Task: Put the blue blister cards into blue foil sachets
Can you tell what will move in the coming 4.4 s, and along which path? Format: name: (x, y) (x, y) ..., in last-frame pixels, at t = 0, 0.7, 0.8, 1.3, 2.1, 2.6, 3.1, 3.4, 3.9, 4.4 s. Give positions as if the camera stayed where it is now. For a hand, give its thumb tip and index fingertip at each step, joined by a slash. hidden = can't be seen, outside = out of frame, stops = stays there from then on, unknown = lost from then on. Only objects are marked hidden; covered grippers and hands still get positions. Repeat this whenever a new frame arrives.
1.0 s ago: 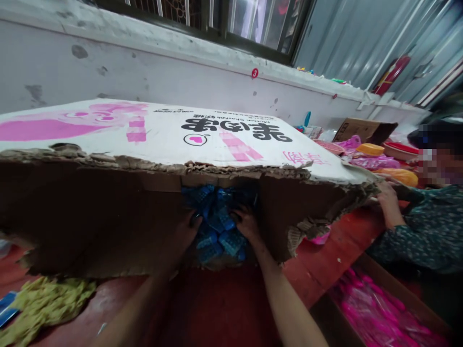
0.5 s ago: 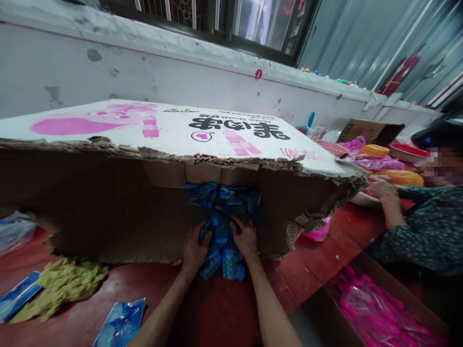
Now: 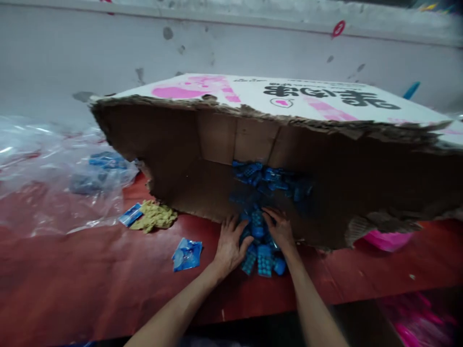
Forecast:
bunch of blue blister cards: (260, 247) (247, 248) stops
yellow cloth: (154, 216) (141, 219) (145, 219) (150, 219) stops
blue foil sachet: hidden hidden hidden (185, 255) (170, 280) (171, 278) (176, 278) (170, 281) (161, 276) (157, 282)
blue blister card: hidden hidden hidden hidden hidden hidden (226, 238) (207, 236) (197, 240) (179, 276)
left hand: (249, 238)/(248, 221) (125, 280)/(128, 266) (126, 277)/(132, 266) (156, 284)/(164, 274) (174, 275)/(176, 275) (175, 272)/(179, 279) (172, 277)/(173, 283) (168, 280)/(166, 288) (159, 277)/(157, 285) (156, 278)/(157, 286)
right hand: (265, 213)/(262, 208) (137, 244)/(144, 221) (139, 240)/(146, 218) (192, 258)/(188, 253) (179, 271)/(177, 276) (182, 268)/(178, 281) (226, 232)/(228, 224) (217, 237)/(211, 225) (203, 247)/(195, 239) (186, 285)/(177, 265)

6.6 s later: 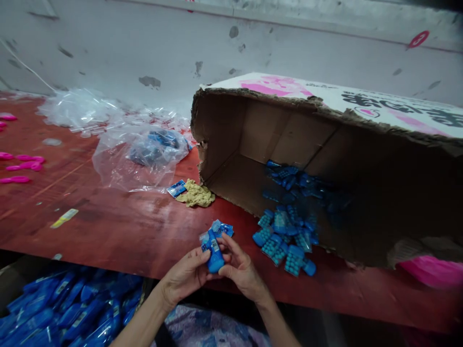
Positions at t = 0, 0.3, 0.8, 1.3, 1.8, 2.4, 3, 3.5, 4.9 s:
blue foil sachet: (213, 254) (216, 253) (215, 251) (209, 249) (208, 254) (213, 248) (214, 254) (197, 249) (113, 216)
left hand: (212, 251)/(222, 246) (215, 253)/(224, 249) (217, 251)/(225, 251) (219, 250)/(217, 246) (203, 238)/(205, 240) (207, 239)/(210, 240) (213, 248)/(222, 246) (199, 243)/(200, 241) (215, 231)/(211, 230)
right hand: (220, 268)/(223, 235) (222, 267)/(224, 235) (223, 261)/(225, 235) (221, 258)/(220, 246) (212, 268)/(215, 248) (216, 262)/(220, 241) (217, 274)/(226, 234) (215, 262)/(218, 238) (224, 215)/(223, 216)

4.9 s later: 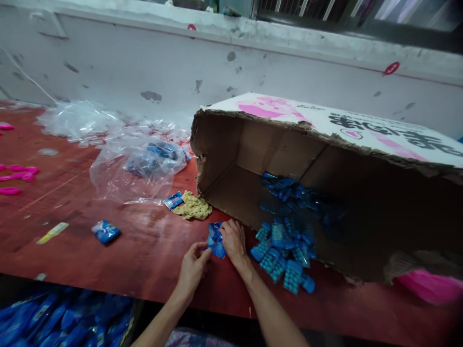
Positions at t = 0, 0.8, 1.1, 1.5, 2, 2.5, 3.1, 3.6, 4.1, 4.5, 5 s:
blue foil sachet: (218, 247) (216, 257) (222, 256) (218, 261) (209, 264) (210, 268) (214, 267) (209, 262) stops
blue blister card: hidden (262, 248) (262, 248) (250, 245) (236, 239) (241, 250) (246, 247) (240, 246) (227, 268) (226, 274) (226, 269)
left hand: (213, 246)/(208, 244) (222, 254)/(220, 260) (226, 257)/(224, 262) (218, 260)/(213, 268) (209, 264)/(206, 269) (210, 265)/(209, 270) (212, 261)/(211, 268) (204, 258)/(204, 266) (205, 258)/(205, 264) (203, 258)/(203, 267) (201, 258)/(201, 266)
right hand: (222, 228)/(221, 229) (224, 252)/(220, 257) (231, 252)/(229, 264) (251, 250)/(252, 241) (239, 246)/(234, 235) (235, 254)/(234, 242) (227, 257)/(225, 248) (239, 253)/(235, 243) (230, 277)/(221, 265) (226, 283)/(220, 267) (228, 279)/(222, 264)

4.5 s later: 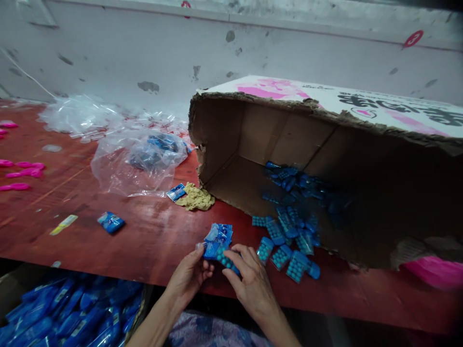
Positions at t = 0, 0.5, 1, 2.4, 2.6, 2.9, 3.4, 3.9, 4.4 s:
blue foil sachet: (211, 251) (209, 249) (208, 249) (214, 252) (216, 255) (218, 261) (215, 258) stops
blue blister card: (228, 261) (227, 257) (226, 261) (221, 261) (222, 269) hidden hidden hidden hidden
left hand: (206, 247)/(206, 255) (204, 246)/(204, 254) (203, 245)/(205, 253) (213, 247)/(219, 248) (214, 250)/(221, 249) (218, 260)/(226, 255) (217, 254)/(225, 252) (209, 246)/(209, 238) (212, 248)/(216, 245)
right hand: (228, 269)/(222, 255) (230, 266)/(224, 252) (227, 270)/(221, 255) (225, 268)/(223, 248) (218, 276)/(225, 241) (219, 288)/(225, 242) (221, 272)/(226, 238) (220, 268)/(224, 244) (218, 272)/(225, 245)

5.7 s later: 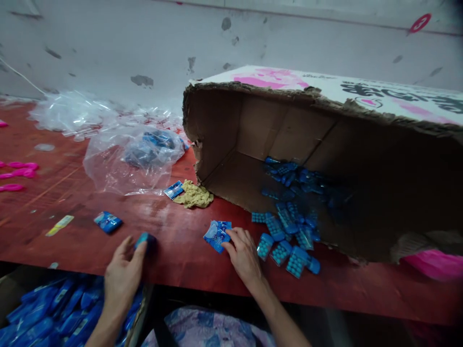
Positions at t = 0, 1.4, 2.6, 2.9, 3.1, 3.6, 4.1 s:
blue foil sachet: (145, 242) (149, 221) stops
blue blister card: (265, 247) (265, 247) (250, 242) (242, 244) (246, 246) (233, 261) (233, 264)
left hand: (141, 243)/(127, 236) (222, 243)/(221, 248) (215, 247)/(215, 259) (213, 248)/(214, 258) (211, 247)/(213, 257) (210, 244)/(214, 255) (209, 244)/(212, 253)
right hand: (224, 244)/(221, 233) (225, 243)/(224, 250) (256, 250)/(250, 233) (243, 250)/(240, 237) (242, 250)/(243, 238) (233, 266)/(232, 250) (231, 268)/(228, 251)

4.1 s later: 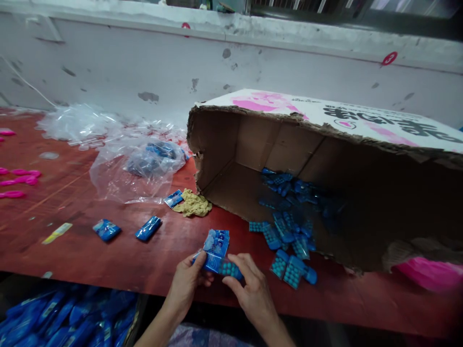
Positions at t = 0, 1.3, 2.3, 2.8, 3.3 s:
blue foil sachet: (210, 261) (218, 271) (160, 249) (115, 253) (115, 253)
blue blister card: (230, 270) (222, 284) hidden hidden hidden
left hand: (207, 251)/(209, 262) (216, 268)/(228, 259) (171, 249)/(167, 245) (198, 253)/(197, 246) (207, 251)/(201, 243)
right hand: (228, 277)/(226, 258) (217, 299)/(227, 246) (224, 257)/(221, 243) (223, 246)/(221, 249) (227, 242)/(224, 244)

